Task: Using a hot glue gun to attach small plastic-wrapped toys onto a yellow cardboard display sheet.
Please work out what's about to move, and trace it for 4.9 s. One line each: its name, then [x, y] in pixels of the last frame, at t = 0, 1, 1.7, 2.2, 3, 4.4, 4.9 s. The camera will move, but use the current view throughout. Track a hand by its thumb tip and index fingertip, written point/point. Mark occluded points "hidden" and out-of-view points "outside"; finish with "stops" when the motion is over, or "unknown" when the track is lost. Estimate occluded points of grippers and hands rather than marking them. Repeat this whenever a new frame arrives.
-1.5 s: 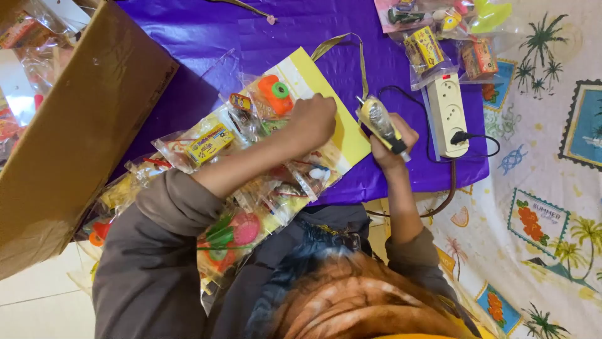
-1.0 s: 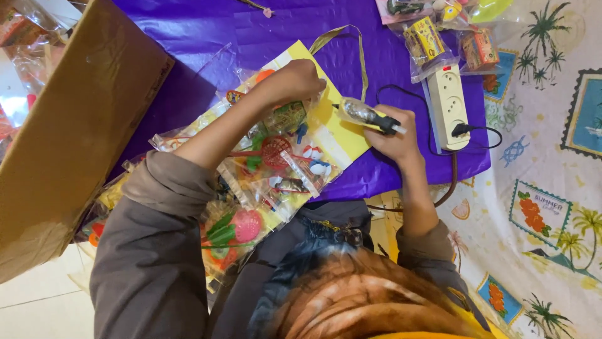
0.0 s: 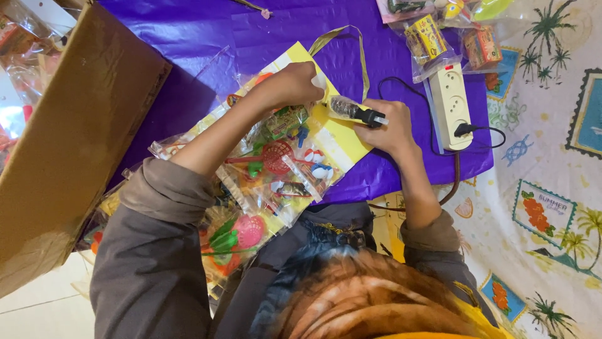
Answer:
yellow and black hot glue gun: [354, 111] [353, 114] [355, 115] [355, 116] [402, 103] [318, 71] [324, 78]
packet with green box and red racket: [280, 138] [281, 139] [281, 139] [281, 140] [280, 151] [265, 149] [268, 151]
left hand: [321, 92]/[313, 88] [325, 100]/[311, 82] [323, 94]/[314, 87] [326, 100]/[314, 83] [328, 109]/[318, 117] [307, 140]/[309, 115] [314, 130]/[313, 118]
right hand: [358, 121]/[370, 125] [360, 128]/[369, 126] [362, 125]/[379, 131] [367, 134]/[374, 131] [394, 120]/[394, 116] [312, 87]/[323, 88] [320, 94]/[336, 103]

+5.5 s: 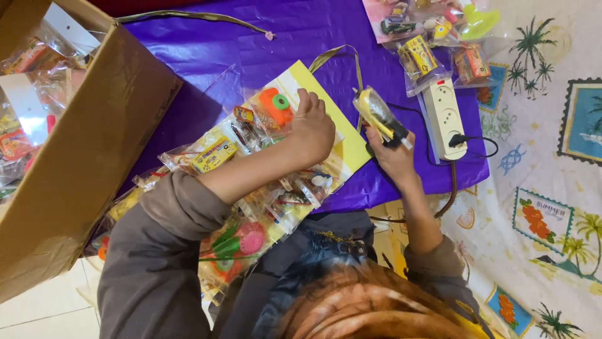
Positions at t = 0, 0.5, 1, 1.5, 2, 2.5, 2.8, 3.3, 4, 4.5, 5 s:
yellow and black hot glue gun: [380, 117] [367, 121] [389, 125] [369, 140] [355, 133] [355, 133] [355, 134] [357, 136] [359, 140] stops
packet with green box and red racket: [272, 150] [276, 143] [274, 141] [279, 155] [281, 155] [281, 156] [281, 156] [282, 156] [283, 159] stops
left hand: [322, 137]/[318, 124] [325, 139]/[323, 139] [321, 130]/[326, 127] [313, 119]/[311, 122] [314, 110]/[310, 116] [314, 112]/[310, 117] [315, 112]/[310, 116] [317, 113]/[311, 116] [319, 116]/[314, 119] [321, 119]/[317, 122] [322, 123]/[319, 125]
right hand: [364, 129]/[368, 126] [359, 126]/[361, 128] [380, 130]/[379, 132] [363, 141]/[371, 143] [353, 136]/[365, 136] [356, 137]/[366, 136] [358, 137]/[368, 138] [359, 141]/[370, 141] [362, 144]/[374, 147] [368, 147]/[376, 148] [372, 153]/[378, 150]

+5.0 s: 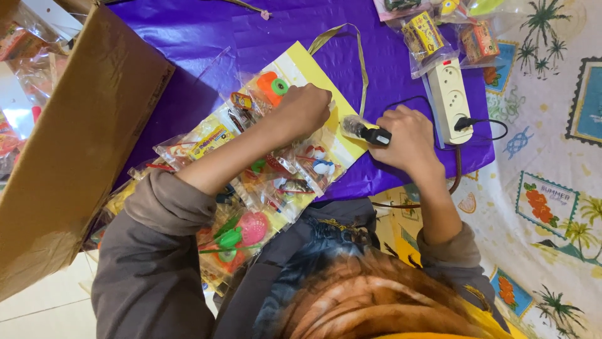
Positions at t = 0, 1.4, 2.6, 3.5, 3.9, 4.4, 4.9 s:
yellow and black hot glue gun: [363, 131] [322, 79] [395, 111] [371, 134] stops
packet with green box and red racket: [280, 153] [274, 143] [274, 143] [276, 128] stops
left hand: [323, 111]/[320, 113] [320, 137]/[320, 126] [328, 139]/[328, 130] [323, 122]/[323, 120] [322, 120]/[320, 116] [323, 121]/[322, 116] [329, 125]/[325, 122]
right hand: [375, 142]/[381, 138] [314, 95]/[331, 102] [385, 116]/[396, 116] [368, 138]/[380, 137] [366, 134]/[376, 135] [368, 135]/[379, 136] [372, 143]/[381, 138]

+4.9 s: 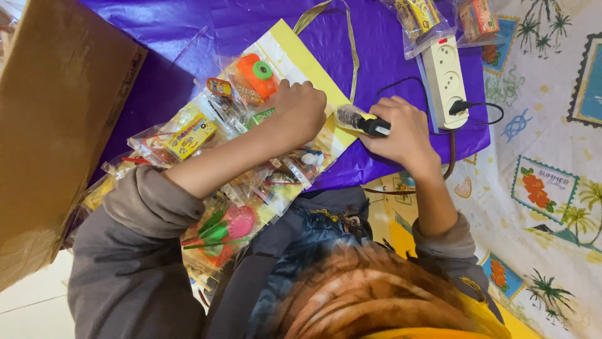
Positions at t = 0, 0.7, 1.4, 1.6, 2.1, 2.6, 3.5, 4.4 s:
yellow and black hot glue gun: [360, 121] [350, 78] [313, 70] [314, 73] [326, 81] [389, 86] [380, 99] [327, 101]
packet with green box and red racket: [261, 121] [264, 137] stops
left hand: [318, 114]/[314, 110] [319, 151]/[322, 123] [321, 145]/[319, 119] [323, 149]/[320, 121] [323, 148]/[323, 122] [323, 150]/[325, 112] [326, 154]/[314, 137] outside
right hand: [363, 133]/[373, 128] [338, 93]/[346, 99] [305, 87]/[321, 86] [306, 88]/[322, 88] [318, 94]/[332, 92] [387, 94]/[374, 104] [357, 121]/[360, 104] [371, 98]/[336, 73]

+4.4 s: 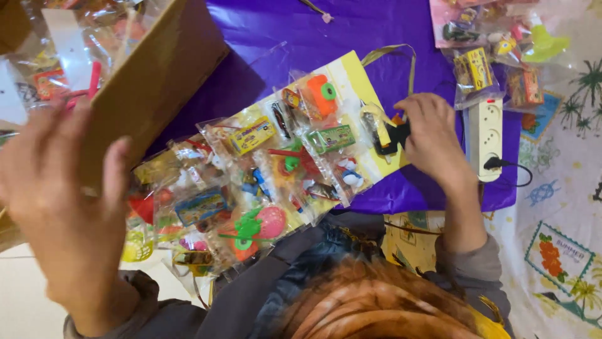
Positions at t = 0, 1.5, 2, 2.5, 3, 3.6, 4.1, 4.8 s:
yellow and black hot glue gun: [384, 132] [315, 157] stops
large cardboard box: [103, 80] [93, 146] [98, 150] [99, 148] [108, 135] [112, 136] [122, 130] [116, 139]
packet with orange toy camera: hidden [142, 103] [178, 105] [177, 100] stops
packet with red box and pink racket: hidden [30, 130] [30, 130] [30, 130] [71, 106] [44, 106] [116, 77] [116, 77]
packet with orange-red candy boxes: hidden [103, 194] [103, 194] [103, 194] [103, 194] [103, 194] [73, 187] [63, 163]
left hand: [119, 138]/[83, 107] [133, 187]/[143, 189] [149, 187]/[150, 189] [149, 188]/[151, 189] [145, 201]/[155, 198] [143, 201]/[155, 205] [141, 201]/[148, 206] [139, 197]/[144, 195]
right hand: [424, 138]/[398, 109] [210, 87]/[182, 89] [198, 85]/[187, 88] [146, 104]/[94, 101] [130, 145]/[85, 151] [2, 154]/outside [40, 161]/[9, 136] [111, 132]/[113, 146]

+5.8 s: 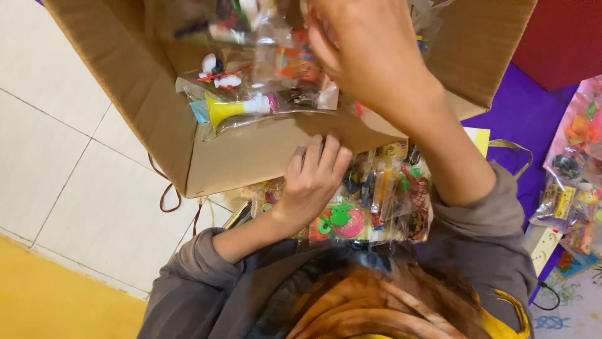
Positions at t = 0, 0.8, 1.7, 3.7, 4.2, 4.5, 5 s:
large cardboard box: [273, 71] [273, 71] [257, 64] [326, 56] [307, 78] [303, 80] [300, 86]
packet with orange-red candy boxes: [296, 59] hidden [318, 58] stops
packet with dark purple toy car: [303, 97] [303, 97] [442, 120] [302, 35] [347, 118] [356, 125] [354, 119]
left hand: [339, 144]/[336, 154] [335, 139]/[339, 141] [339, 128]/[335, 130] [322, 14]/[299, 26] [360, 122]/[350, 107] [358, 135]/[354, 123] [356, 136]/[353, 123]
right hand: [317, 23]/[299, 11] [349, 46]/[324, 32] [469, 91]/[453, 95] unknown

